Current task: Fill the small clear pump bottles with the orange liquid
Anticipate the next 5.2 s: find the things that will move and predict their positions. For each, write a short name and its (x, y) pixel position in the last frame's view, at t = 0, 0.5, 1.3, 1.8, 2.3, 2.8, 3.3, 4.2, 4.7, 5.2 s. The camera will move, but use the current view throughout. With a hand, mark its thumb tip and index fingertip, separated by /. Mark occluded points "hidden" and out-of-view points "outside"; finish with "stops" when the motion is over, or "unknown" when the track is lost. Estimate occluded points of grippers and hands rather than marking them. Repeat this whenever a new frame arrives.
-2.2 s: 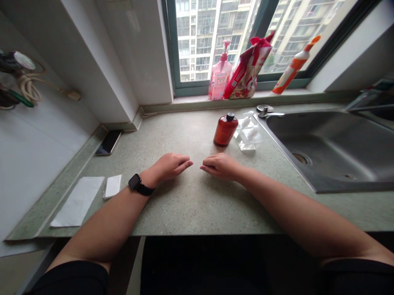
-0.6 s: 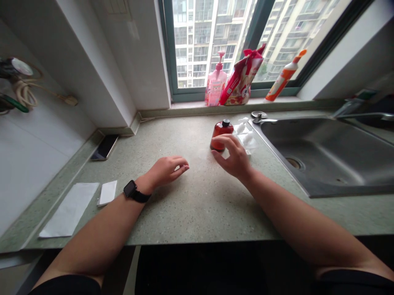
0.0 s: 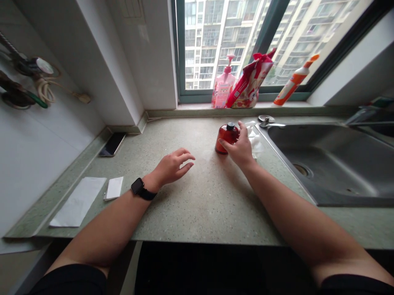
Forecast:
orange bottle: (225, 139) (195, 159) (193, 161) (192, 160) (192, 159) (192, 159) (190, 156) (179, 147) stops
black bottle cap: (231, 126) (205, 147) (208, 155) (207, 153) (207, 153) (206, 153) (218, 146) (213, 149) stops
clear square bottle: (255, 148) (255, 148) (255, 148) (255, 148) (255, 148) (255, 148) (255, 148) (251, 148) (250, 148) (229, 154)
white pump head: (255, 137) (255, 137) (255, 137) (255, 137) (255, 137) (255, 137) (255, 137) (257, 137) (258, 137) (241, 145)
left hand: (192, 164)/(195, 162) (203, 178)/(195, 145) (197, 172)/(198, 149) (196, 170)/(196, 148) (195, 170)/(196, 147) (195, 170)/(196, 147) (194, 167)/(192, 143) (185, 154)/(173, 136) (187, 159)/(173, 141) (189, 160)/(184, 146)
right hand: (219, 140)/(236, 122) (193, 169)/(200, 147) (206, 158)/(205, 156) (207, 158)/(209, 154) (210, 157)/(205, 154) (210, 156)/(208, 154) (218, 149)/(213, 146) (231, 141)/(230, 132) (249, 141)/(257, 143) (230, 146)/(240, 148)

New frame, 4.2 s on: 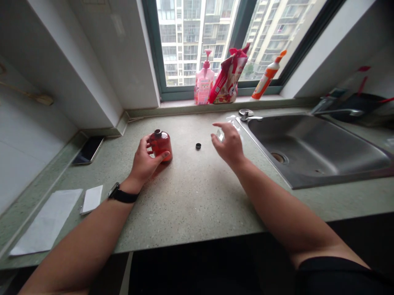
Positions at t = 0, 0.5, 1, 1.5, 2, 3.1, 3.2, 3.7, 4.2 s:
clear square bottle: (230, 142) (231, 142) (210, 151) (183, 170) stops
white pump head: (237, 131) (239, 131) (223, 140) (192, 160) stops
left hand: (168, 153)/(155, 136) (171, 159)/(155, 141) (171, 160)/(163, 146) (197, 181)/(185, 161) (195, 181)/(185, 162) stops
right hand: (214, 136)/(212, 127) (231, 135)/(238, 136) (212, 142)/(222, 143) (187, 164)/(194, 161) (188, 167)/(190, 160) (189, 168)/(188, 158) stops

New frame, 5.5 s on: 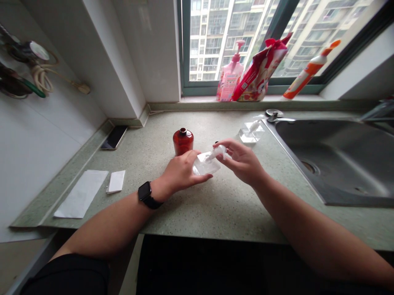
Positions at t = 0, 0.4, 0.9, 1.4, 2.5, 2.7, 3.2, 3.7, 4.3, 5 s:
white pump head: (219, 151) (223, 148) (225, 146) (228, 144) (235, 139) (241, 135) (238, 137) (236, 140) (233, 149) (230, 150)
right hand: (214, 156)/(213, 150) (219, 152)/(219, 145) (220, 151)/(221, 144) (223, 149)/(222, 141) (231, 140)/(229, 137) (237, 135)/(235, 131) (231, 139)/(234, 135) (231, 143)/(234, 139) (231, 153)/(229, 149) (227, 152)/(227, 148)

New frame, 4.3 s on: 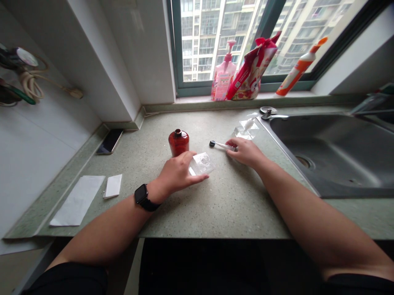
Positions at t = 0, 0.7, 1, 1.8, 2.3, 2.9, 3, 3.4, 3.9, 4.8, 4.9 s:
orange bottle: (179, 143) (179, 143) (179, 143) (179, 143) (179, 147) (181, 144) (182, 146) (185, 150) (187, 153) stops
clear square bottle: (201, 164) (200, 164) (200, 164) (204, 157) (214, 145) (216, 141) (217, 142) (219, 142) stops
left hand: (208, 177)/(198, 155) (208, 177)/(198, 156) (207, 177)/(197, 155) (211, 179)/(196, 146) (186, 150)/(170, 133) (190, 155)/(178, 135) (190, 156)/(179, 136) (191, 160)/(184, 138) (192, 162)/(184, 140) (195, 164)/(186, 141) (195, 164)/(185, 141)
right hand: (227, 151)/(225, 148) (223, 151)/(224, 147) (223, 145)/(224, 143) (209, 173)/(203, 148) (215, 158)/(217, 138) (216, 154)/(224, 134) (217, 153)/(225, 133) (217, 154)/(224, 132) (216, 156)/(220, 134) (219, 155)/(221, 129) (219, 154)/(221, 128)

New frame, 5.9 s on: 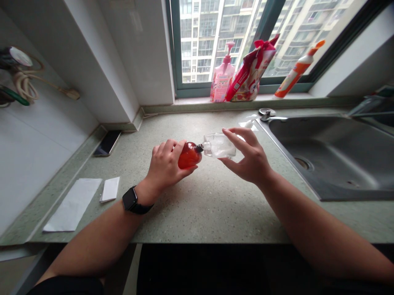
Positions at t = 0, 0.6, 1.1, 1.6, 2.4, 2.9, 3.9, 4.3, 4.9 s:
right hand: (221, 155)/(223, 128) (222, 155)/(224, 129) (224, 155)/(224, 128) (225, 155)/(223, 128) (226, 154)/(221, 128) (225, 154)/(220, 128) (227, 154)/(219, 127) (227, 153)/(218, 127) (227, 151)/(215, 126)

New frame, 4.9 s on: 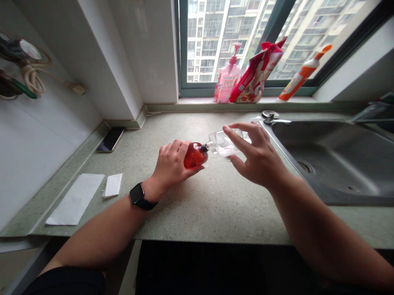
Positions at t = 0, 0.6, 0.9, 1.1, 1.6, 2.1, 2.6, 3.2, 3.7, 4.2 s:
clear square bottle: (225, 143) (224, 142) (223, 141) (223, 141) (222, 141) (221, 139) (219, 138) (217, 137) (216, 135) (215, 132)
right hand: (232, 152)/(222, 126) (232, 151)/(219, 125) (230, 150)/(217, 124) (230, 149)/(216, 124) (230, 147)/(213, 124) (229, 146)/(211, 122) (227, 145)/(208, 121) (226, 144)/(204, 122) (226, 142)/(201, 121) (224, 140)/(198, 120)

